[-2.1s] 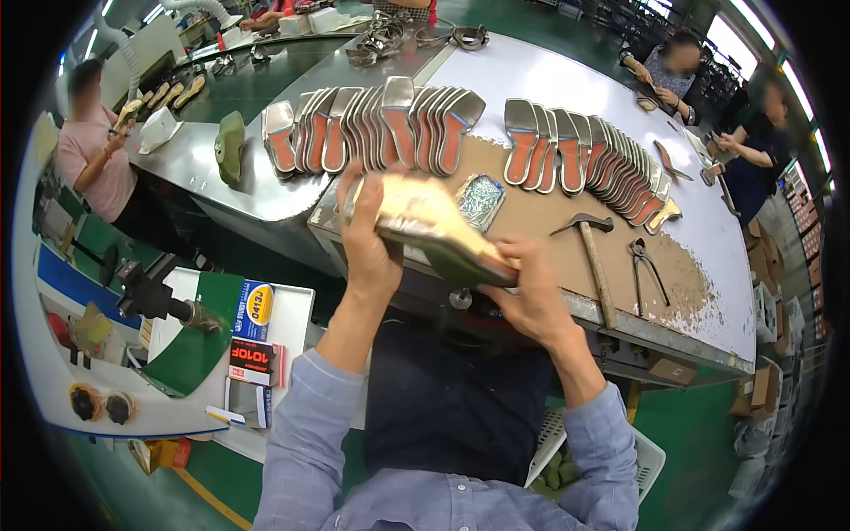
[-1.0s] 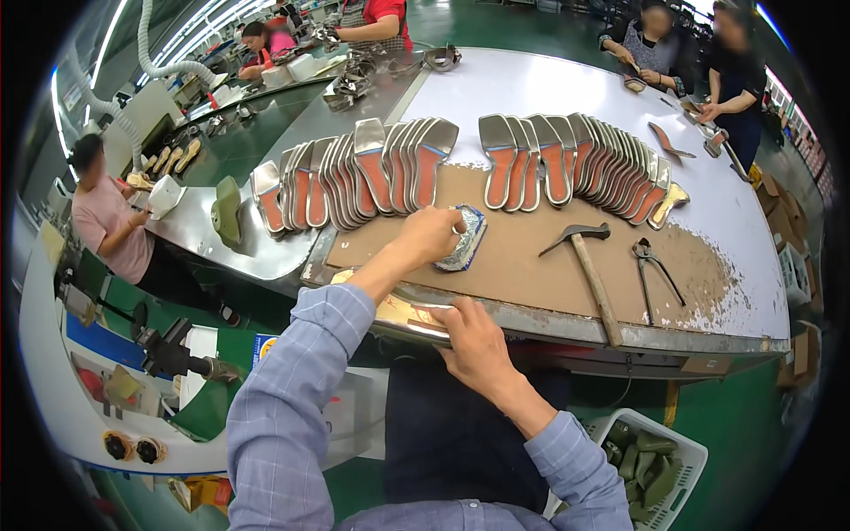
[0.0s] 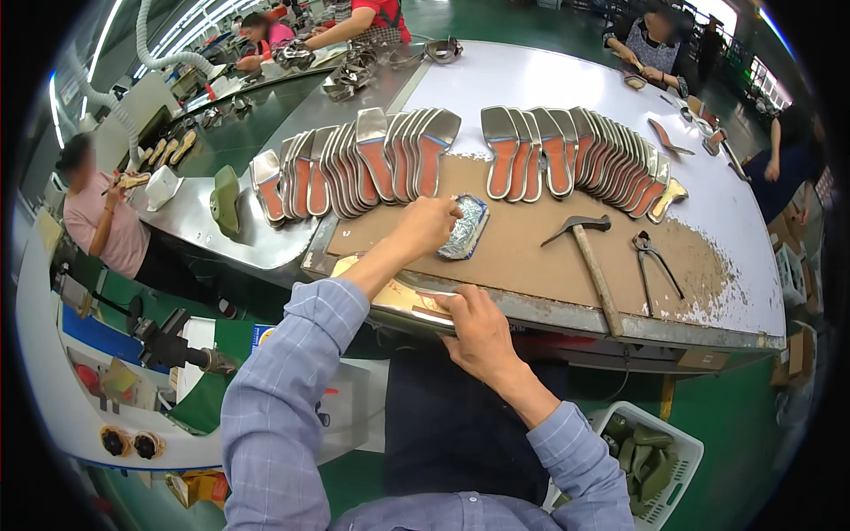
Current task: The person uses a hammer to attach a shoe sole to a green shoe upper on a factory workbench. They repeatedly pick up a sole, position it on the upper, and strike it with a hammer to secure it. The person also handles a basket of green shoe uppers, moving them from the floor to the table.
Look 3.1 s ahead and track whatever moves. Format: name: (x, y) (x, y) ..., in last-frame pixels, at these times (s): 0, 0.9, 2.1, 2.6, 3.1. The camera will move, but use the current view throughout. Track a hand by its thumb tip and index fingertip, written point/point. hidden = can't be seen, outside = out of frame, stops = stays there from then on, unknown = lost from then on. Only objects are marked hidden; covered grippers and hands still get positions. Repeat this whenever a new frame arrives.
wooden-handled hammer: (592, 265) (592, 265) (566, 313) (569, 305) (643, 251)
left hand: (452, 223)/(454, 211) (437, 290)/(438, 283) (433, 333)/(443, 283) (434, 336)/(432, 294) (435, 334)/(429, 296)
right hand: (446, 333)/(444, 300) (456, 330)/(464, 290) (568, 380)/(587, 331) (580, 384)/(594, 339) (626, 346)/(645, 306)

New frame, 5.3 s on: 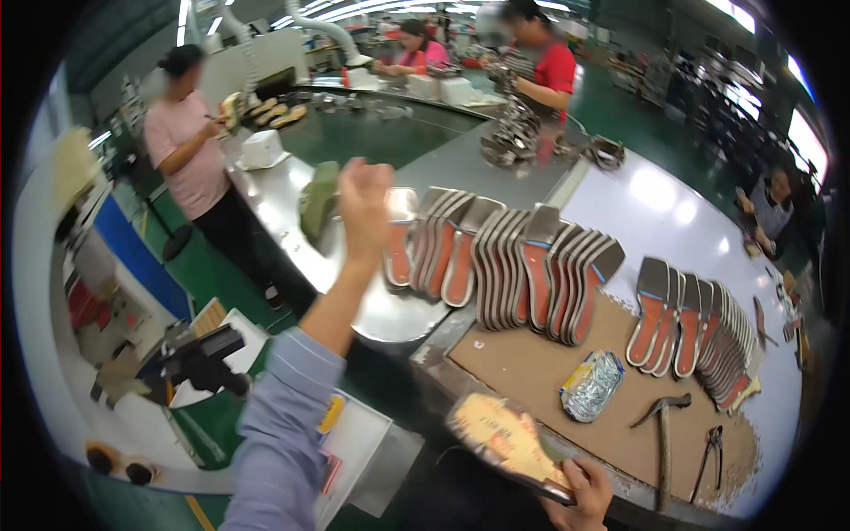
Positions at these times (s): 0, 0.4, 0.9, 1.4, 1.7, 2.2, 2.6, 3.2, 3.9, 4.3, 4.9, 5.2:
green shoe last with insole: (511, 447) (515, 360) (363, 217) (369, 224) (369, 224) (369, 224) (369, 224) hidden hidden hidden hidden hidden
small stack of insoles: (422, 242) (422, 242) (422, 242) (413, 236) (431, 241) (445, 234) (427, 207) (531, 240) hidden hidden hidden hidden
green shoe last: hidden hidden hidden hidden hidden hidden hidden hidden outside outside (742, 460) (738, 485)
left hand: (365, 176)/(343, 168) (528, 337)/(486, 260) (344, 229)/(339, 204) (400, 238)/(361, 227) (433, 253)/(407, 243) (448, 261)/(410, 228) (406, 248)/(380, 217) (504, 236)/(488, 208) outside outside (741, 466)/(761, 438) outside
right hand: (546, 489)/(572, 461) (525, 448)/(576, 392) (590, 470)/(604, 447) (588, 466)/(599, 446) (591, 469)/(602, 449) (590, 469)/(601, 450) (585, 467)/(597, 448) (567, 451)/(585, 436) outside outside outside outside

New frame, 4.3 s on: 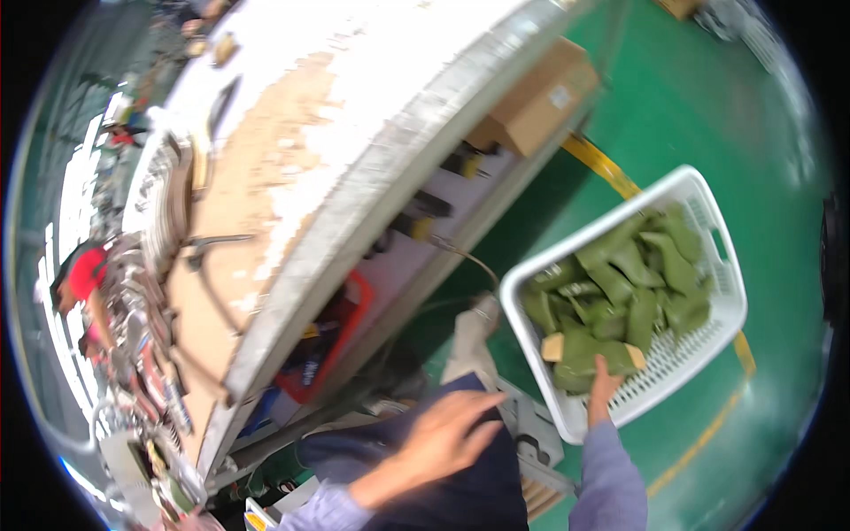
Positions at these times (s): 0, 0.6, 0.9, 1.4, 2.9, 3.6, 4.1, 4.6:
green shoe last: (604, 358) (187, 209) (198, 223) stops
green shoe last: (568, 345) (581, 345) (579, 345) (514, 414) (219, 157) stops
green shoe last: hidden hidden hidden hidden (620, 320) (319, 53) stops
green shoe last: hidden hidden hidden hidden hidden (606, 372) (589, 358) (549, 339)
left hand: (492, 429)/(500, 397) (164, 248)/(137, 206) (426, 385)/(397, 326) (469, 448)/(519, 365) (508, 327)/(476, 191) (300, 104)/(277, 58) (514, 368)/(516, 332) (572, 353)/(565, 301)
right hand: (601, 357)/(618, 355) (575, 346)/(582, 320) (569, 347)/(567, 322) (638, 331)/(655, 322) (618, 351)/(604, 325) (592, 365)/(619, 381) (596, 348)/(602, 355) (627, 297)/(589, 290)

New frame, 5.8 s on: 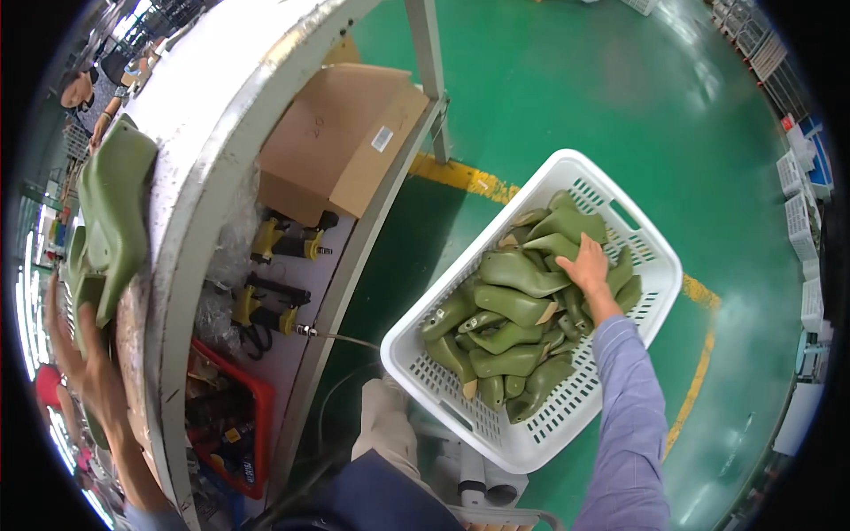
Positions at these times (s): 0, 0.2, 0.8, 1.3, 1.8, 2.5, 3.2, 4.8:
green shoe last: (88, 299) hidden hidden hidden hidden hidden (62, 368) (62, 368)
green shoe last: (560, 250) (547, 252) (362, 472) (98, 267) (105, 220) (110, 270) (118, 311) (118, 311)
green shoe last: (616, 276) (616, 276) (606, 278) (310, 87) (158, 156) stops
green shoe last: (515, 305) (515, 305) (515, 305) (515, 305) (515, 305) (483, 353) outside (109, 436)
green shoe last: hidden hidden hidden hidden hidden hidden (529, 316) (189, 225)
left hand: (77, 306)/(52, 280) (145, 422)/(119, 387) (333, 516)/(368, 478) (91, 288)/(66, 250) (114, 277)/(88, 236) (483, 413)/(502, 354) outside/(301, 529) (133, 461)/(105, 441)
right hand: (562, 257)/(584, 235) (547, 271)/(567, 251) (578, 285)/(608, 287) (294, 197)/(299, 141) (500, 257)/(508, 245) (507, 393)/(510, 344) (539, 340)/(526, 334) (128, 244)/(145, 213)

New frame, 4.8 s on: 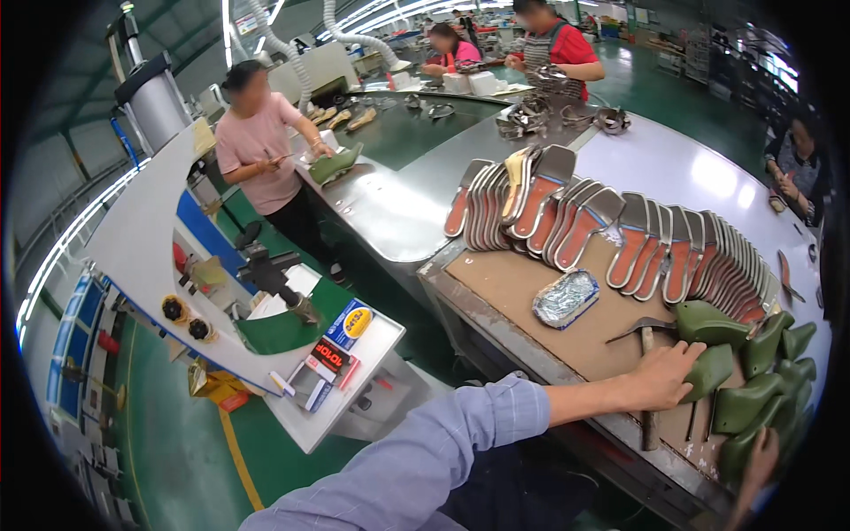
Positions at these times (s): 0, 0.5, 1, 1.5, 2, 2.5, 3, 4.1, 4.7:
wooden-handled hammer: (647, 372) (647, 372) (647, 372) (647, 372) (647, 372) (647, 372) (657, 360) (624, 368) (606, 383)
silver and red insole: hidden hidden (480, 170) (465, 250) (411, 268) (464, 325) (457, 320) (457, 320) (474, 339)
green shoe last: (707, 372) (729, 392) stops
green shoe last: (746, 449) (764, 440) (686, 523) (580, 356) (482, 359) (473, 363) (488, 372) hidden (467, 358)
left hand: (681, 391)/(698, 341) (555, 260)/(551, 237) (507, 174)/(480, 154) (478, 256)/(496, 247) (420, 303)/(481, 268) (421, 312)/(426, 299) (561, 300)/(568, 294) (550, 370)/(548, 363) (537, 343)/(540, 340)
right hand: (766, 427)/(768, 429) (781, 425)/(772, 418) outside/(686, 494) (524, 366)/(598, 305) (478, 415)/(519, 384) (507, 381)/(529, 356) (662, 387)/(676, 363) (594, 373)/(600, 373) (586, 397)/(597, 383)

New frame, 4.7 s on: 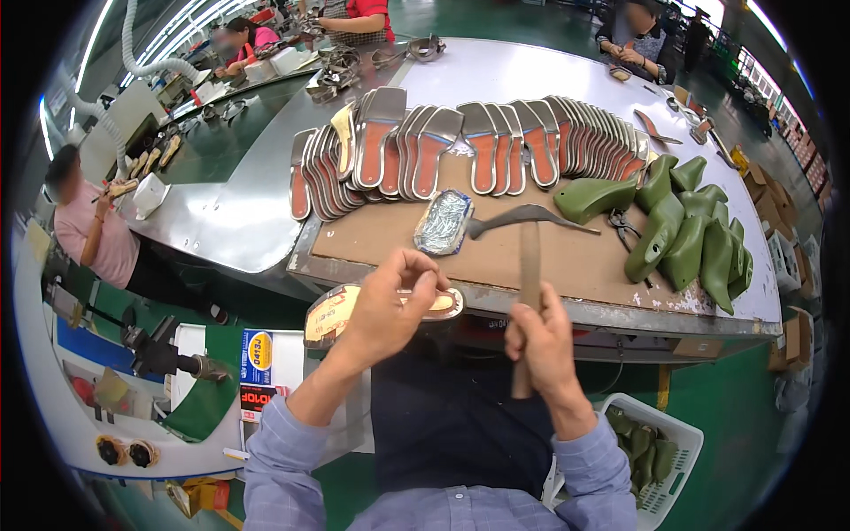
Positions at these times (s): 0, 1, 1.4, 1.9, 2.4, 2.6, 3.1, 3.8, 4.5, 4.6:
wooden-handled hammer: (529, 281) (556, 291) (571, 291) (572, 296) (622, 268) (509, 301) (562, 275) (493, 315) (541, 289) (541, 289)
green shoe last: (379, 329) (379, 332) (382, 332) (386, 327) (387, 326) (387, 320) (389, 324) (382, 322) (238, 204) (248, 198)
left hand: (439, 279)/(440, 274) (435, 300)/(433, 294) (441, 302)/(440, 296) (431, 326)/(422, 287) (438, 324)/(418, 290) (442, 323)/(420, 290) (437, 323)/(416, 288) (440, 330)/(413, 242) (241, 232)/(215, 230) (262, 186)/(233, 180)
right hand: (516, 303)/(516, 286) (556, 328)/(569, 288) (569, 349)/(577, 304) (564, 359)/(578, 315) (589, 351)/(622, 300) (521, 351)/(521, 310) (548, 341)/(559, 300) (511, 350)/(507, 316) (648, 251)/(667, 239) (651, 252)/(666, 241)

